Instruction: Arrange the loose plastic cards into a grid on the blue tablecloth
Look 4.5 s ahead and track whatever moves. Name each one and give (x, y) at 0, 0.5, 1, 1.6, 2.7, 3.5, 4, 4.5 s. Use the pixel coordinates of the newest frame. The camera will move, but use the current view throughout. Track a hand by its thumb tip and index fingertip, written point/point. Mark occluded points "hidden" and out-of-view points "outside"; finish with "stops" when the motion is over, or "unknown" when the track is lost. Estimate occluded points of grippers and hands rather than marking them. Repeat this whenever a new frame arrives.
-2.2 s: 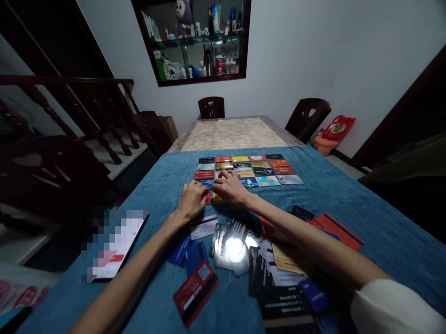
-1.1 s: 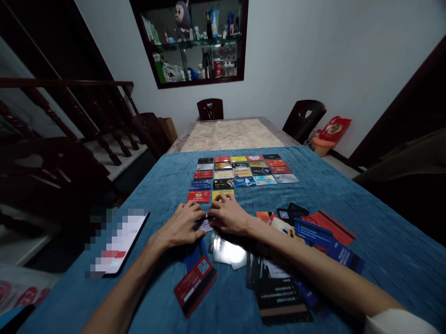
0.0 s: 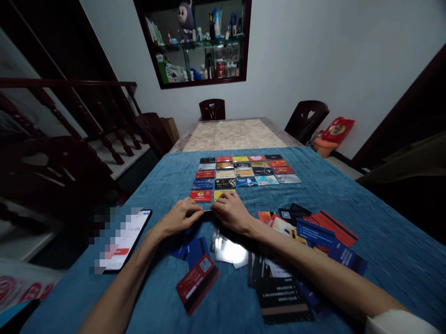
pale lavender card: (207, 212) (206, 209) (209, 204) (211, 201) (207, 204) (205, 197) (209, 193) (206, 180)
left hand: (203, 213)/(206, 217) (193, 208)/(202, 210) (197, 206)/(201, 207) (200, 208)/(206, 208) (199, 204)/(202, 200) (201, 203)/(202, 190) (203, 202)/(206, 186) (199, 186)/(204, 174)
right hand: (214, 211)/(211, 211) (219, 208)/(214, 206) (218, 208)/(218, 207) (216, 200)/(213, 197) (218, 205)/(210, 194) (215, 197)/(210, 189) (218, 198)/(215, 187) (218, 185)/(212, 173)

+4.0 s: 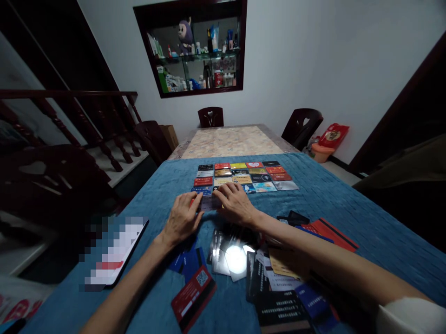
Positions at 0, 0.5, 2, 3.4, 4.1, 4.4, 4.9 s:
pale lavender card: (207, 201) (204, 185) (204, 170) (204, 170) (207, 170) (209, 173) (209, 173)
left hand: (201, 210)/(204, 194) (197, 194)/(202, 181) (198, 177)/(204, 174) (199, 177)/(203, 176) (200, 174)/(203, 173) (206, 178)/(208, 178) (216, 195)/(223, 194)
right hand: (216, 206)/(213, 195) (216, 192)/(210, 181) (212, 176)/(211, 175) (213, 174)/(211, 175) (216, 172)/(215, 174) (219, 175)/(218, 176) (228, 191)/(226, 191)

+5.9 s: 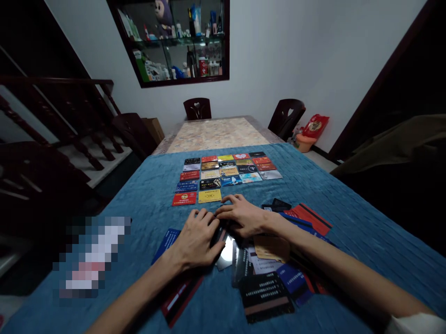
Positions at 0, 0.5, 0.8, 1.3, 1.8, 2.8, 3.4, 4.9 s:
black card with white text: (222, 229) (218, 226) (218, 222) (218, 218) (216, 212) (212, 208) (212, 207) (212, 200)
left hand: (223, 242)/(220, 229) (218, 236)/(217, 226) (214, 231)/(216, 223) (214, 224)/(215, 225) (206, 215)/(211, 215) (199, 210)/(207, 205) (198, 208)/(205, 203) (200, 205)/(205, 192)
right hand: (233, 228)/(216, 222) (229, 228)/(219, 217) (226, 230)/(219, 215) (227, 222)/(225, 220) (226, 208)/(221, 209) (225, 208)/(219, 204) (224, 207)/(217, 200) (221, 203)/(217, 195)

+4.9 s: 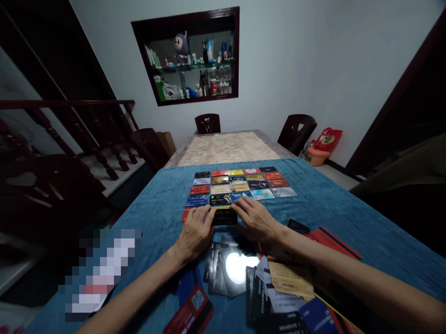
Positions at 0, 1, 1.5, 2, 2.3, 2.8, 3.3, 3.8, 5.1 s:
black card with white text: (224, 217) (207, 183) (202, 170) (201, 171) (202, 172) (202, 174) stops
left hand: (212, 222)/(217, 208) (196, 190)/(202, 178) (194, 176)/(199, 169) (194, 177)/(199, 171) (195, 177)/(200, 172) (195, 178)/(201, 175) (196, 178)/(201, 176) (194, 177)/(199, 171) (208, 224)/(210, 226)
right hand: (233, 221)/(229, 212) (217, 189)/(212, 179) (210, 176)/(207, 167) (209, 175)/(207, 169) (209, 175)/(205, 170) (211, 176)/(205, 173) (211, 176)/(206, 174) (213, 175)/(208, 174) (226, 224)/(226, 227)

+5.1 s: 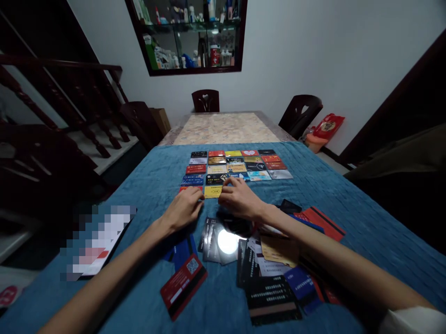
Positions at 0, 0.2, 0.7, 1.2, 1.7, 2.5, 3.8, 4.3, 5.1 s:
dark red card with QR code: (183, 286) (183, 286) (180, 287) (185, 239) (183, 231) (191, 218) (192, 206) stops
left hand: (202, 202)/(204, 203) (202, 215)/(205, 211) (197, 211)/(202, 211) (189, 205)/(192, 208) (172, 236)/(190, 221) (184, 224)/(191, 216) (181, 208)/(192, 204) (180, 209)/(193, 202) (183, 207)/(191, 201)
right hand: (221, 202)/(220, 205) (214, 220)/(213, 221) (195, 297)/(182, 269) (188, 262)/(191, 236) (200, 239)/(200, 224) (198, 231)/(201, 215) (206, 208)/(204, 208) (206, 208)/(203, 206) (205, 206)/(196, 195)

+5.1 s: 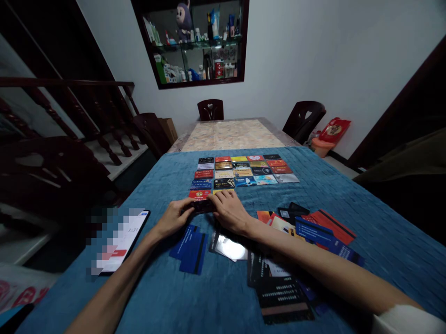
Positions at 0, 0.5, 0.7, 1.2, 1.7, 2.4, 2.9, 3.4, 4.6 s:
dark red card with QR code: (203, 206) (206, 207) (209, 205) (222, 192) (241, 189) (247, 191) stops
left hand: (194, 208)/(201, 204) (198, 210)/(204, 204) (201, 209)/(207, 200) (213, 200)/(217, 186) (233, 197)/(237, 183) (242, 197)/(241, 192) (242, 197)/(242, 193) (242, 196)/(242, 194) (209, 219)/(210, 214)
right hand: (214, 209)/(206, 198) (216, 204)/(210, 200) (220, 202)/(212, 197) (234, 197)/(226, 183) (250, 194)/(244, 181) (254, 195)/(250, 186) (253, 196)/(251, 190) (253, 196)/(251, 189) (245, 200)/(240, 195)

